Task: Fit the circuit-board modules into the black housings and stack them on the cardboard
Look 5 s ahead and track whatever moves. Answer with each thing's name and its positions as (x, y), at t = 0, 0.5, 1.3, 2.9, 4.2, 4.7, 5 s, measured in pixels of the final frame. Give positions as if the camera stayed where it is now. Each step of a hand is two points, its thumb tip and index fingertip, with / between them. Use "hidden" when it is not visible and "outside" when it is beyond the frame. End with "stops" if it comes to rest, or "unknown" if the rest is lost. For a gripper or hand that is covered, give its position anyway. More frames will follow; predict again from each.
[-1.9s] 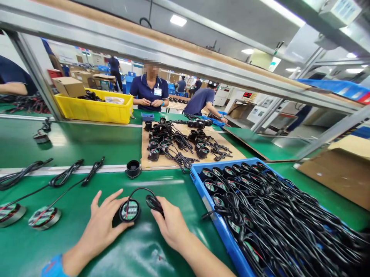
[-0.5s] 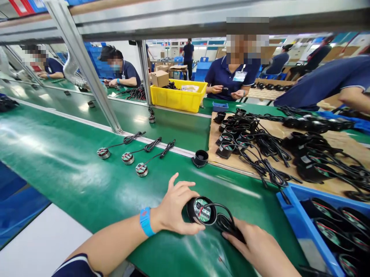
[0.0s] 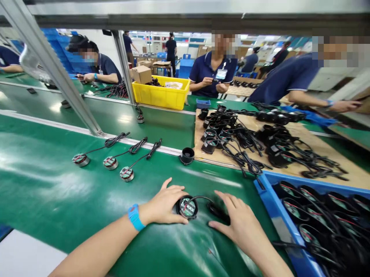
black housing with fitted circuit board and cable: (187, 208) (186, 205) (285, 138) hidden hidden hidden hidden
round circuit-board module with cable: (140, 119) (140, 119) (140, 119) (167, 116) (179, 223) (177, 222) (184, 223)
left hand: (192, 227)/(191, 198) (183, 243)/(189, 183) (184, 207)/(195, 195) (172, 122)/(168, 121) (187, 248)/(191, 207) (188, 249)/(190, 206) (188, 256)/(181, 185)
right hand: (211, 219)/(215, 199) (188, 212)/(187, 195) (279, 127)/(300, 131) (177, 189)/(179, 184) (186, 239)/(190, 215) (185, 237)/(190, 215) (184, 253)/(189, 209)

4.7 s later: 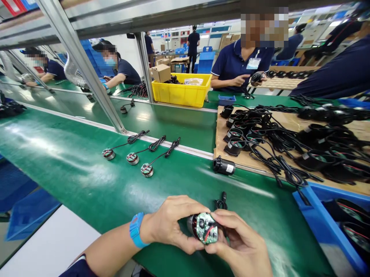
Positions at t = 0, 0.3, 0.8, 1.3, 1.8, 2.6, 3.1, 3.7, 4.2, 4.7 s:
round circuit-board module with cable: (204, 228) (210, 230) (212, 232) (208, 219) (207, 214) (205, 216) outside outside outside outside
left hand: (210, 256)/(213, 211) (209, 262)/(203, 187) (207, 266)/(209, 198) (211, 242)/(215, 207) (208, 232)/(214, 205) (208, 238)/(204, 207) outside outside outside (225, 193)/(222, 162)
right hand: (207, 242)/(212, 219) (205, 258)/(211, 213) (201, 253)/(214, 226) (207, 243)/(217, 213) (208, 235)/(212, 212) (214, 248)/(217, 215) unknown

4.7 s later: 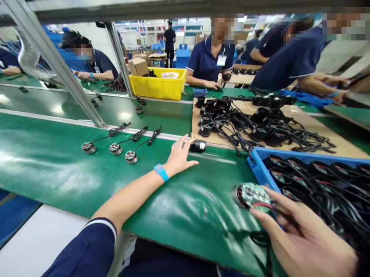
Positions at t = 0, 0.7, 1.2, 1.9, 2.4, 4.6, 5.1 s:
round circuit-board module with cable: (197, 219) (192, 165) (182, 172) (181, 164) (179, 162) (195, 151) (195, 151)
round black housing: (198, 145) (179, 173) (178, 175) (179, 166) (178, 164) (195, 153) (195, 153)
round circuit-board module with cable: (139, 109) (139, 109) (139, 109) (139, 109) (139, 109) (181, 113) (179, 127)
left hand: (199, 165)/(194, 140) (189, 188)/(178, 169) (187, 187)/(183, 168) (184, 176)/(179, 157) (184, 174)/(179, 155) (184, 112)/(181, 110) (186, 135)/(179, 125)

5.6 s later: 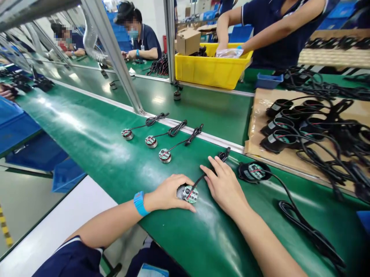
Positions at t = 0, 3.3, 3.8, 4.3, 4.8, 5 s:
round circuit-board module with cable: (188, 194) (216, 197) (216, 197) (216, 197) (224, 206) (252, 214)
round black housing: hidden (209, 166) (209, 166) (209, 166) (211, 166) (216, 189)
round circuit-board module with cable: (177, 95) (210, 104) (218, 104) (176, 160) (171, 165) (171, 165)
left hand: (198, 216)/(194, 189) (213, 106)/(210, 97) (222, 107)/(222, 102) (177, 164)/(184, 157) (212, 183)/(216, 151) (214, 201)/(226, 172)
right hand: (210, 178)/(203, 169) (245, 160)/(240, 163) unknown

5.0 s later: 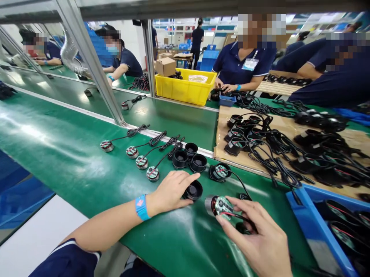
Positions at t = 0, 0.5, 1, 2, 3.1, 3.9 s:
round circuit-board module with cable: (219, 207) (202, 206) (199, 206) (206, 205) (206, 213) (212, 224)
round black housing: (193, 191) (194, 204) (197, 207) (204, 207) (206, 215) (210, 224)
left hand: (191, 202)/(198, 174) (198, 222)/(204, 194) (201, 226)/(203, 195) (212, 229)/(212, 198) (210, 233)/(213, 201) (215, 250)/(213, 206)
right hand: (219, 216)/(225, 201) (204, 213)/(205, 199) (204, 223)/(207, 200) (232, 216)/(230, 222) (226, 222)/(233, 223) (208, 227)/(218, 207)

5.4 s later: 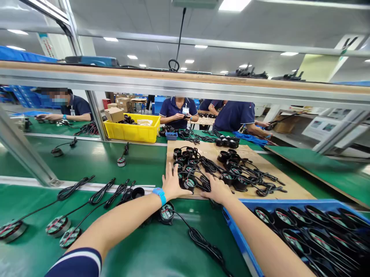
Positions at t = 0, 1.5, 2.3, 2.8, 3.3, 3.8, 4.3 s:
round circuit-board module with cable: (189, 183) (194, 177) (195, 169) (194, 170) (192, 162) (193, 166) (190, 160)
round black housing: (187, 184) (194, 179) (195, 171) (194, 172) (191, 165) (192, 168) (190, 161)
pile of assembled black housings with cables: (192, 165) (192, 162) (192, 155) stops
left hand: (191, 195)/(179, 167) (188, 182)/(169, 165) (188, 171)/(175, 154) (168, 167)/(164, 157) (165, 166)/(163, 159) (190, 174)/(180, 168) (182, 165)/(178, 161)
right hand: (204, 185)/(207, 178) (201, 172)/(206, 162) (199, 163)/(202, 159) (198, 175)/(202, 168) (185, 170)/(198, 160) (188, 170)/(196, 163) (185, 165)/(191, 158)

